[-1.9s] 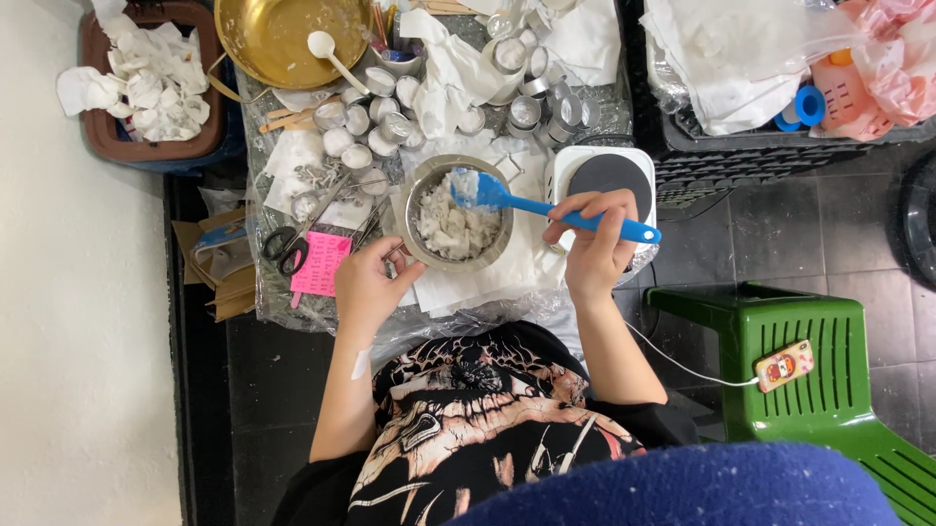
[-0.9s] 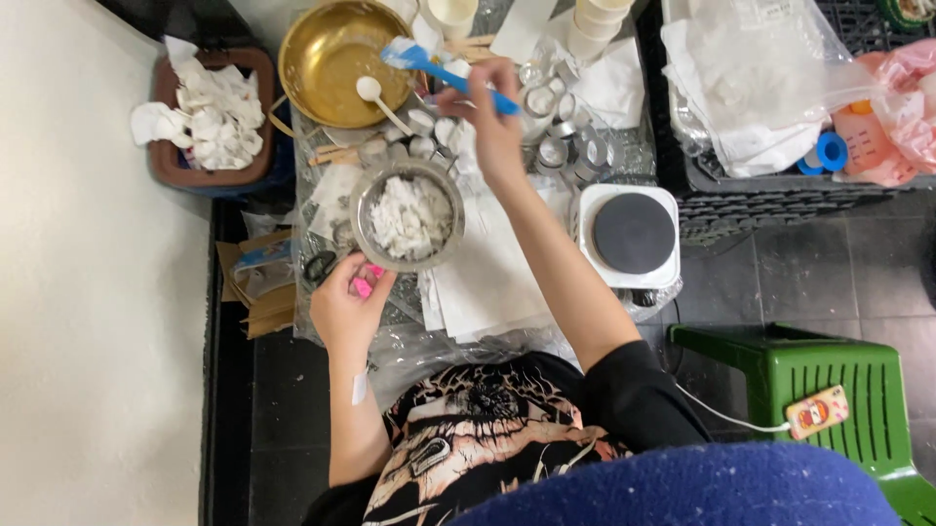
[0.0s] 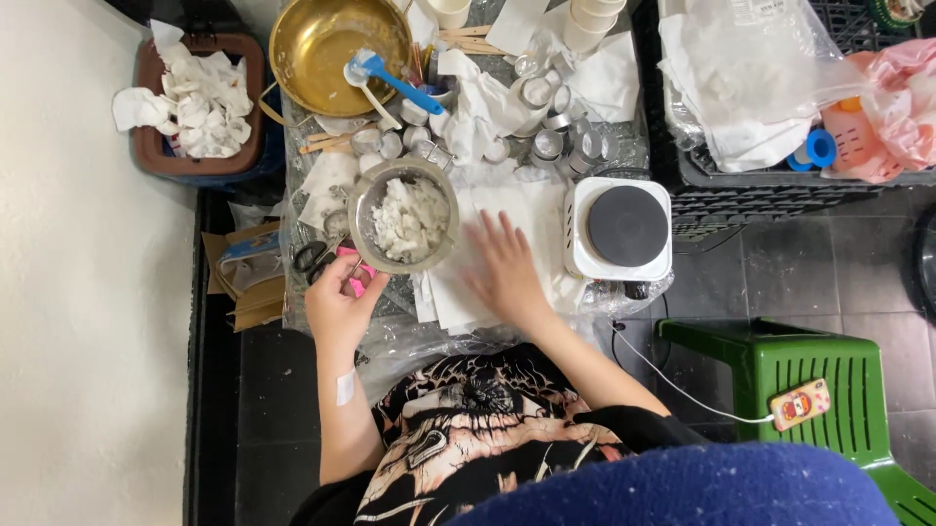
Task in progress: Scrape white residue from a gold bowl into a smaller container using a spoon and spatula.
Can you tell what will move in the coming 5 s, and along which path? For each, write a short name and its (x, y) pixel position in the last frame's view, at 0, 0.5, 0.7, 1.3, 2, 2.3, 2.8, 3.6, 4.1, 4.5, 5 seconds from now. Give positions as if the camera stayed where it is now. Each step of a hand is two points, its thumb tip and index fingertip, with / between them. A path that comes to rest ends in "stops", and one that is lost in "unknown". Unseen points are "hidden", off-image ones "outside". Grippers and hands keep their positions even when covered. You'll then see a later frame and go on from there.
small steel melting pot with wire handle: (404, 216) (410, 214) (403, 218) (459, 217) (466, 216) (483, 241) (464, 218) (501, 180) (660, 212) (671, 213) (686, 205)
crumpled white paper towel: (480, 107) (469, 89) (467, 92) hidden hidden hidden hidden (518, 272) (874, 321) (838, 305) (772, 182)
left hand: (385, 270)/(368, 256) (390, 274)/(378, 258) (381, 279)/(373, 261) (421, 278)/(418, 260) (436, 277)/(419, 246) (444, 295)/(426, 262) (432, 279)/(412, 248) (463, 249)/(445, 217) (590, 247)/(584, 216) (593, 226)/(597, 195) (594, 225)/(598, 176)
right hand: (470, 261)/(475, 218) (462, 112)/(479, 63) (473, 91)/(482, 72) (498, 198)/(464, 195) (530, 210)/(495, 196) (516, 201)/(485, 206) (521, 226)/(489, 214) (495, 274)/(488, 275) (828, 303)/(851, 314) (768, 284)/(775, 282) (698, 206)/(713, 187)

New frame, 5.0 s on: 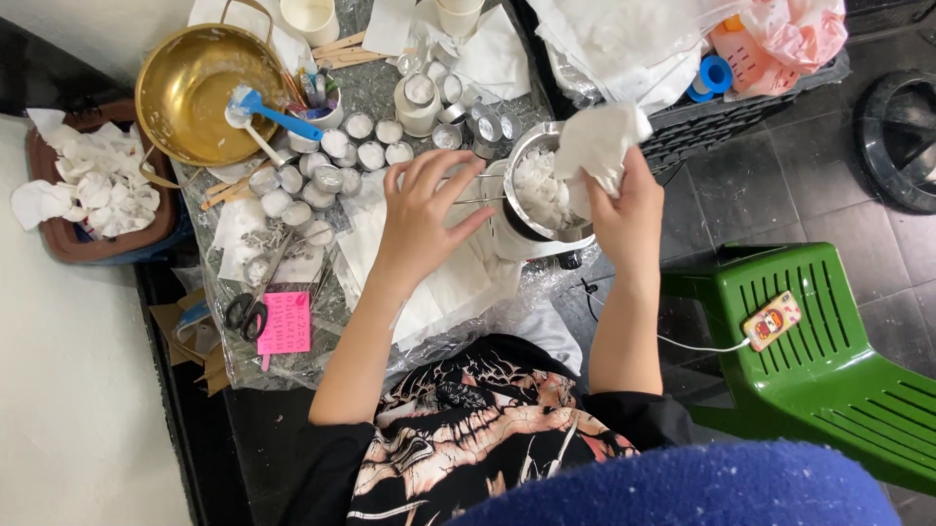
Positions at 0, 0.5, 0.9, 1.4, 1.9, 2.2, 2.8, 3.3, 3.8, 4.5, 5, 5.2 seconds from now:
crumpled white paper towel: (601, 145) (456, 252) (382, 226) (390, 231) (399, 246) (402, 244) (402, 245) (400, 242) (400, 246) (400, 245) (405, 251) (405, 252)
left hand: (493, 215)/(481, 167) (446, 256)/(433, 235) (382, 252)/(373, 243) (388, 251)/(380, 240) (389, 254)/(377, 241) (399, 254)/(386, 238) (396, 253)/(386, 249) stops
right hand: (590, 169)/(598, 147) (498, 273)/(513, 228) (528, 223)/(531, 217) (597, 181)/(604, 177) (611, 204)/(609, 183) (595, 257)/(618, 252) (568, 264)/(597, 257) (577, 259)/(602, 252) (574, 260)/(603, 247) (564, 266)/(600, 252) (568, 269)/(601, 254) (566, 273)/(598, 260)

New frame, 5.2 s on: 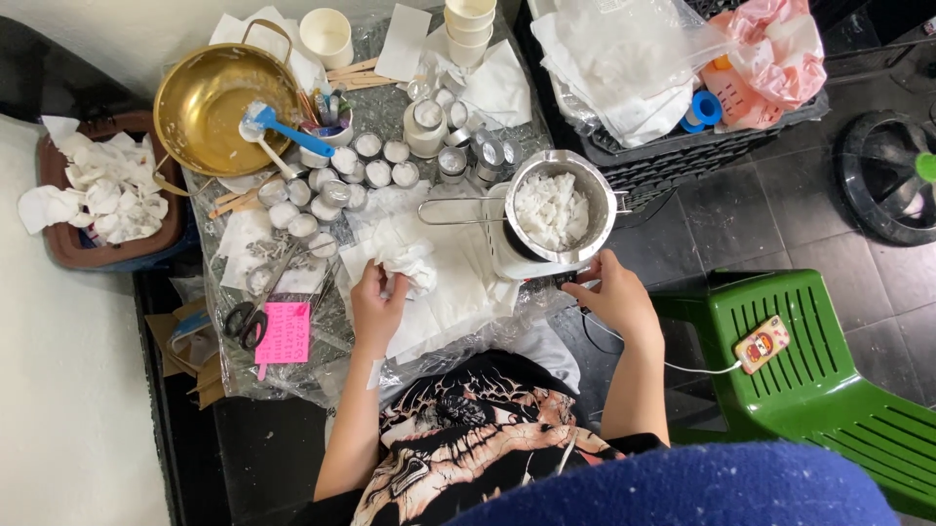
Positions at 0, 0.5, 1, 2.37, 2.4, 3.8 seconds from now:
crumpled white paper towel: (408, 267) (409, 268) (409, 270) (366, 281) (359, 268) (369, 98)
left hand: (403, 274)/(394, 262) (406, 273)/(384, 251) (406, 277)/(388, 254) (362, 282)/(353, 260) (357, 277)/(348, 256) (348, 152)/(321, 134)
right hand: (564, 290)/(595, 277) (608, 228)/(618, 220) (471, 246)/(472, 210) (399, 303)/(393, 262) (398, 302)/(396, 256) (406, 286)/(400, 275)

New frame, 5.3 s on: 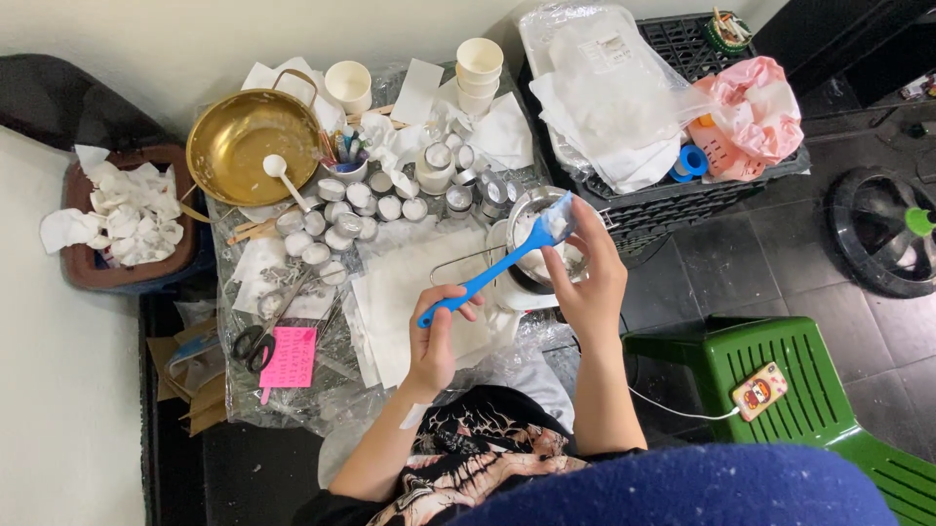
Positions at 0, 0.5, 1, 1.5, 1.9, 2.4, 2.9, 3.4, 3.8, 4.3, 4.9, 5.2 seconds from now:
blue silicone spatula: (494, 269) (497, 283) (506, 276) (507, 271) (502, 273) (499, 273) (504, 273) (508, 275) (510, 275) (523, 273) (516, 273) (500, 269)
left hand: (443, 308)/(460, 291) (458, 321)/(477, 309) (462, 320)/(478, 306) (466, 317)/(481, 305) (457, 313)/(471, 297) (450, 307)/(466, 292) (451, 308)/(469, 292) (465, 314)/(480, 300) (467, 317)/(482, 304) (488, 318)/(499, 305) (483, 318)/(493, 306) (460, 312)/(472, 297)
right hand: (545, 246)/(577, 199) (549, 245)/(561, 210) (554, 240)/(579, 208) (553, 234)/(563, 222) (555, 239)/(561, 233) (564, 247)/(574, 245) (562, 247)/(572, 230) (562, 247)/(570, 240) (559, 247)/(570, 240) (570, 240)/(576, 237) (602, 227)/(602, 228) (574, 238)/(582, 233)

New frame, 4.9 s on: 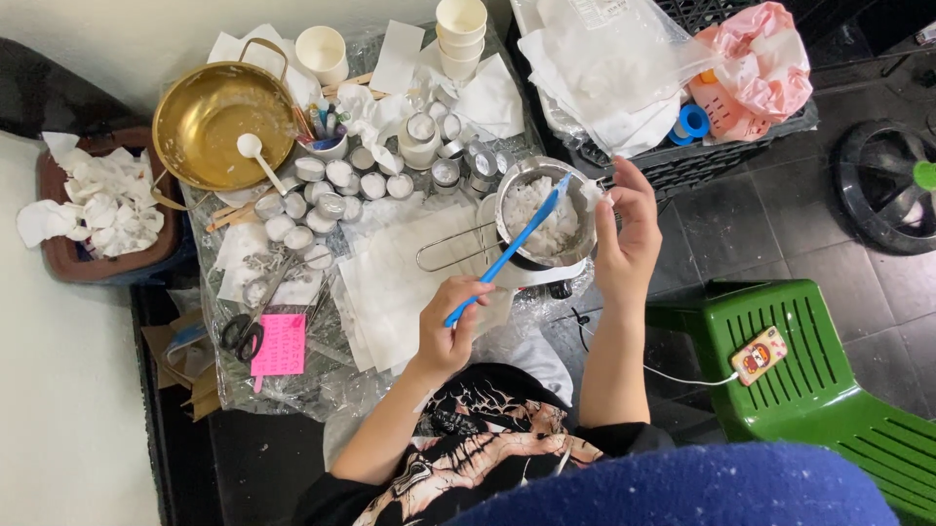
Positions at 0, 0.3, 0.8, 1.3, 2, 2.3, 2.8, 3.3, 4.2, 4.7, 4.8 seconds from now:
blue silicone spatula: (507, 253) (491, 249) (504, 260) (507, 256) (491, 253) (487, 252) (489, 251) (496, 248) (497, 259) (504, 273) (501, 270)
left hand: (474, 301)/(484, 288) (450, 295)/(462, 279) (476, 311)/(484, 296) (476, 311)/(482, 298) (452, 300)/(464, 286) (442, 300)/(460, 285) (443, 297)/(459, 282) (466, 316)/(479, 306) (458, 310)/(470, 312) (471, 319)/(478, 320) (468, 318)/(476, 319)
right hand: (597, 201)/(598, 202) (569, 213)/(576, 208) (556, 200)/(565, 195) (575, 194)/(579, 193) (563, 207)/(571, 187) (554, 213)/(561, 191) (570, 204)/(578, 200) (563, 214)/(571, 211) (561, 221)/(558, 206) (592, 190)/(597, 181) (599, 187)/(601, 176)

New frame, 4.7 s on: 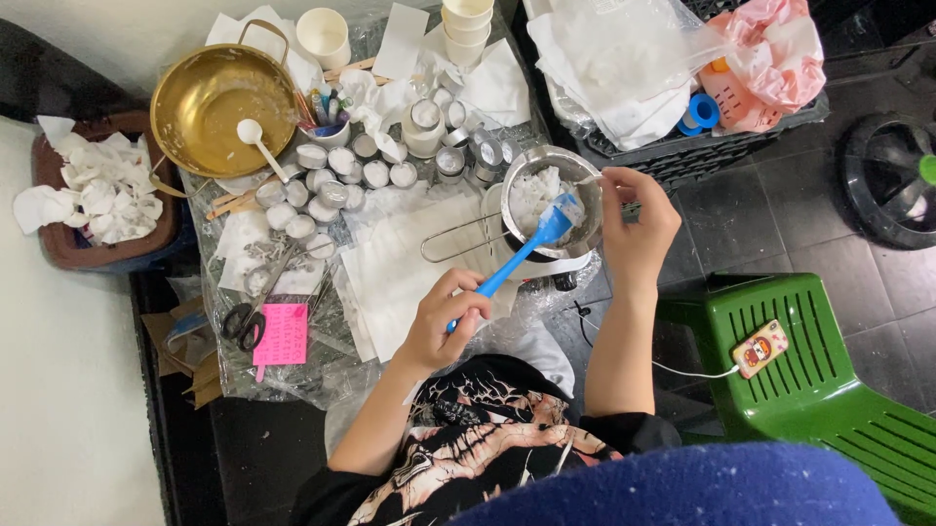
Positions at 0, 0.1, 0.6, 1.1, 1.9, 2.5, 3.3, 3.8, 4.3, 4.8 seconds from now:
blue silicone spatula: (510, 266) (507, 263) (505, 262) (504, 255) (496, 241) (493, 248) (484, 236) (493, 248) (488, 243) (483, 237)
left hand: (476, 313)/(483, 314) (473, 312)/(481, 312) (468, 298)/(475, 290) (466, 291)/(473, 286) (453, 286)/(457, 276) (444, 284)/(450, 276) (428, 281)/(434, 272) (444, 287)/(450, 278) (437, 284)/(443, 275) (436, 278)/(442, 270)
right hand: (603, 183)/(609, 173) (611, 180)/(613, 169) (553, 223)/(548, 201) (556, 223)/(553, 207) (585, 186)/(575, 168) (564, 206)/(559, 174) (564, 203)/(568, 176) (560, 194)/(561, 182) (579, 191)/(585, 179) (574, 196)/(572, 196)

